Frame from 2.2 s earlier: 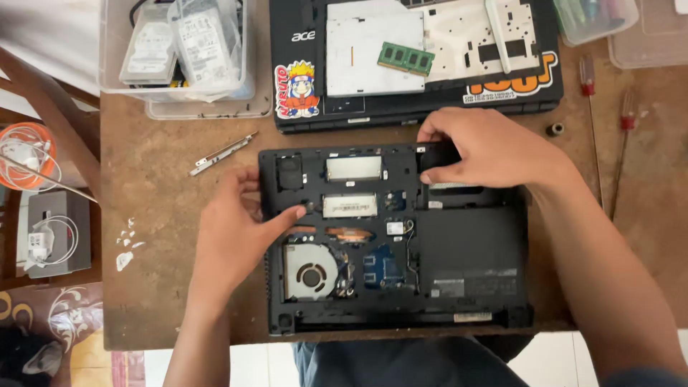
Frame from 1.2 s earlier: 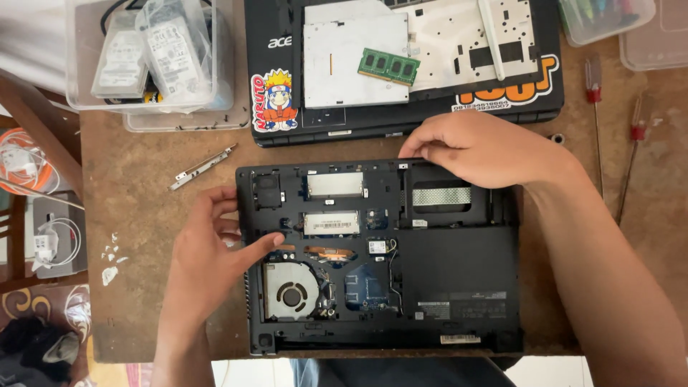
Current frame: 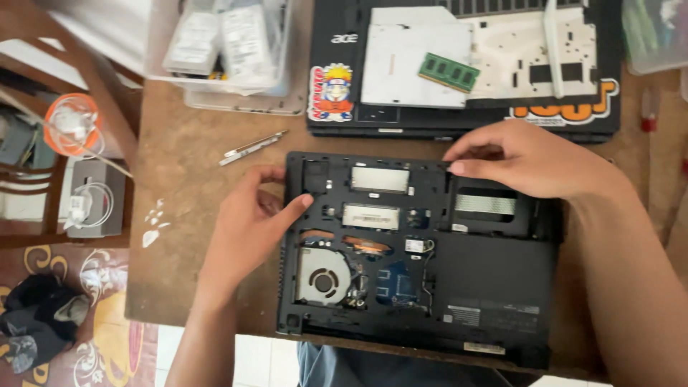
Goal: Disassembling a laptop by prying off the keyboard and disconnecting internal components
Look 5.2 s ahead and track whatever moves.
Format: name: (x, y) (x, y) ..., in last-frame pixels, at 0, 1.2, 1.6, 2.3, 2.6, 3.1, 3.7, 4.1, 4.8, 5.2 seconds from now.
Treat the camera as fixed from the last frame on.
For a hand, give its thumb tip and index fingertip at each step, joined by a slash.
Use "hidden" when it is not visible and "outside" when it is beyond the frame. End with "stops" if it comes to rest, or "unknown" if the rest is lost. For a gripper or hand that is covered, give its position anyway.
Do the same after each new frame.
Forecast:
black laptop with exposed internals: (417, 256) (411, 258) (409, 258) (405, 257) (403, 255) (398, 250) (396, 250) (399, 254) (406, 256) (404, 259)
left hand: (306, 199)/(290, 182) (290, 171)/(302, 164) (291, 172)/(305, 164) (287, 179)/(300, 168) (297, 181)/(304, 187) (297, 187)/(311, 179) (294, 186)/(307, 182) (287, 205)/(292, 174) (285, 241)/(285, 223) (273, 241)/(270, 256)
right hand: (455, 167)/(443, 166) (391, 188)/(413, 168) (367, 196)/(391, 166) (369, 168)/(386, 174) (370, 167)/(382, 175) (376, 161)/(389, 174) (378, 164)/(389, 173) (372, 165)/(391, 175) stops

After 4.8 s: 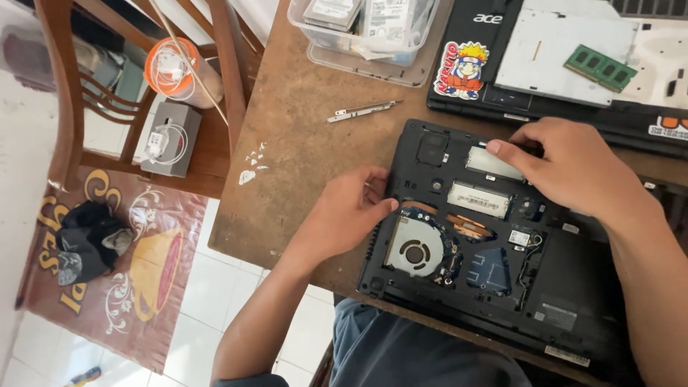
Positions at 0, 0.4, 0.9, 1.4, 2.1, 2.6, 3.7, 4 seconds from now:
black laptop with exposed internals: (518, 241) (519, 242) (516, 243) (512, 249) (529, 234) (521, 236) (532, 235) (532, 239)
left hand: (392, 202)/(391, 186) (388, 198)/(381, 211) (391, 201)/(385, 190) (361, 303)/(366, 253) (373, 274)/(370, 240) (370, 274)/(365, 253) (379, 282)/(364, 271) (381, 284)/(358, 275)
right hand: (493, 143)/(508, 160) (493, 144)/(508, 164) (486, 145)/(513, 168) (508, 182)/(522, 152) (498, 322)/(535, 292) (583, 379)/(663, 336) (605, 366)/(640, 334) (556, 332)/(570, 305)

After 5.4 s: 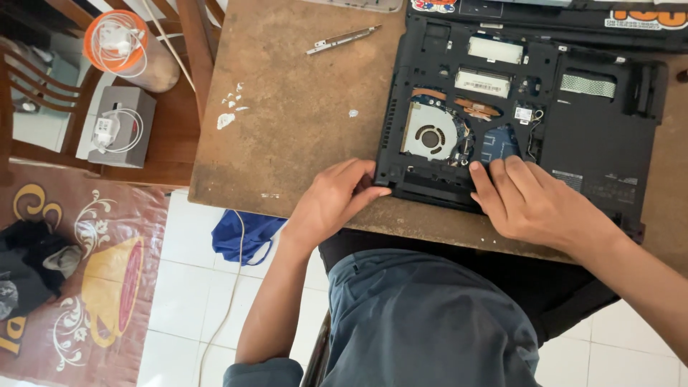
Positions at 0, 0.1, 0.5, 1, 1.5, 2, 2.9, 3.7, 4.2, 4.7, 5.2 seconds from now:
black laptop with exposed internals: (521, 127) (522, 127) (521, 122) (515, 127) (517, 127) (516, 126) (512, 138) (520, 130) stops
left hand: (388, 191)/(367, 186) (387, 191)/(365, 188) (388, 193)/(370, 187) (480, 207)/(493, 163) (508, 188)/(510, 162) (515, 183)/(509, 165) (537, 150)/(553, 105) outside outside outside outside
right hand: (477, 188)/(472, 162) (475, 189)/(475, 163) (503, 206)/(515, 174) (587, 212)/(612, 191) (523, 200)/(539, 168) (532, 189)/(537, 178) outside outside outside outside outside

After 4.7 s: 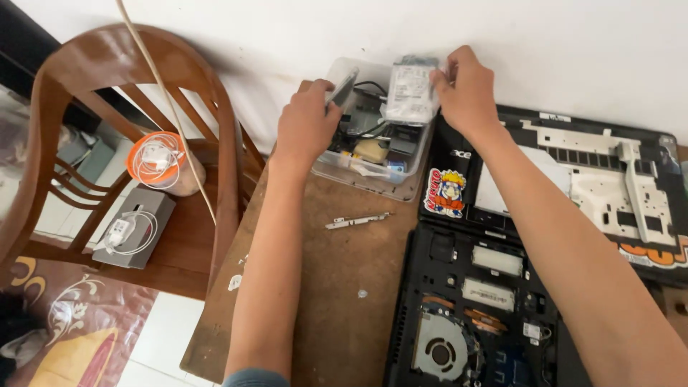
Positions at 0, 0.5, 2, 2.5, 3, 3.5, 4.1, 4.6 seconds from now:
silver hard drive: (341, 90) (361, 112) (356, 125) stops
hard drive in a plastic bag: (411, 92) (401, 110) stops
long white plastic tool: (635, 191) (620, 146) outside stops
left hand: (329, 105)/(330, 89) (354, 144)/(352, 110) (664, 249)/(685, 222) outside outside outside outside outside
right hand: (436, 71)/(449, 73) (599, 137)/(598, 122) (659, 286)/outside (650, 256)/(668, 223) (654, 249)/(679, 225) (672, 265)/(670, 254) (657, 263)/(667, 235) (649, 230)/(658, 224)

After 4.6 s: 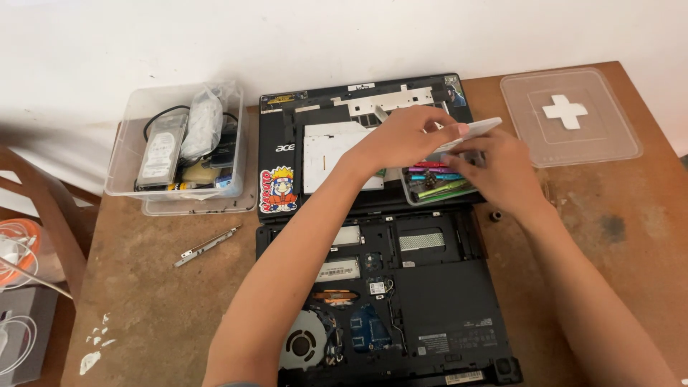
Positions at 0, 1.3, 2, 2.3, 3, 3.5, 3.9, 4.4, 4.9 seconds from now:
small clear box of colorful tools: (441, 176) (440, 174) (444, 180) (445, 176) (448, 175) (462, 170) (467, 168) stops
small blue pry pick: hidden hidden hidden hidden (483, 148) (510, 175) (536, 180) (572, 187) (580, 183)
left hand: (461, 127)/(461, 130) (465, 120)/(464, 126) (465, 127)/(464, 129) (462, 116)/(462, 122) (475, 135)/(471, 133) (462, 196)/(469, 149) (466, 186)/(470, 149) (457, 191)/(481, 149) (457, 186)/(484, 144)
right hand: (446, 163)/(452, 155) (440, 153)/(451, 149) (459, 160)/(442, 150) (457, 173)/(440, 157) (477, 152)/(479, 138) (512, 172)/(516, 172) (507, 201)/(479, 183) (576, 192)/(555, 169) (580, 186)/(559, 171)

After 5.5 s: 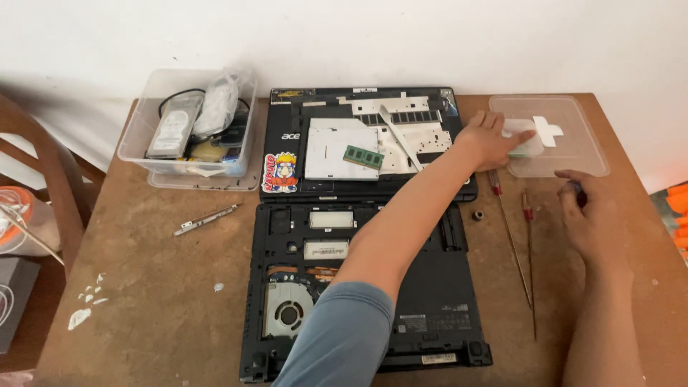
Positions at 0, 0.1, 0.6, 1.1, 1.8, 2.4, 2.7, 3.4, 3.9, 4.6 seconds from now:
small blue pry pick: (575, 187) hidden hidden hidden hidden (565, 210) (492, 362) (404, 365) (396, 362) (456, 358)
left hand: (515, 163)/(533, 131) (514, 161)/(533, 130) (483, 134)/(500, 137) (496, 165)/(495, 141) (397, 313)/(411, 274) (370, 376)/(384, 317) (371, 357)/(383, 327) (370, 356)/(385, 327) (368, 356)/(381, 330) (367, 358)/(361, 340)
right hand: (569, 185)/(559, 173) (571, 186)/(558, 172) (539, 176)/(526, 147) (542, 160)/(530, 141) (544, 193)/(544, 164) (569, 211)/(592, 194) (490, 371)/(493, 370) (398, 378)/(406, 365) (392, 374)/(396, 364) (449, 361)/(457, 362)

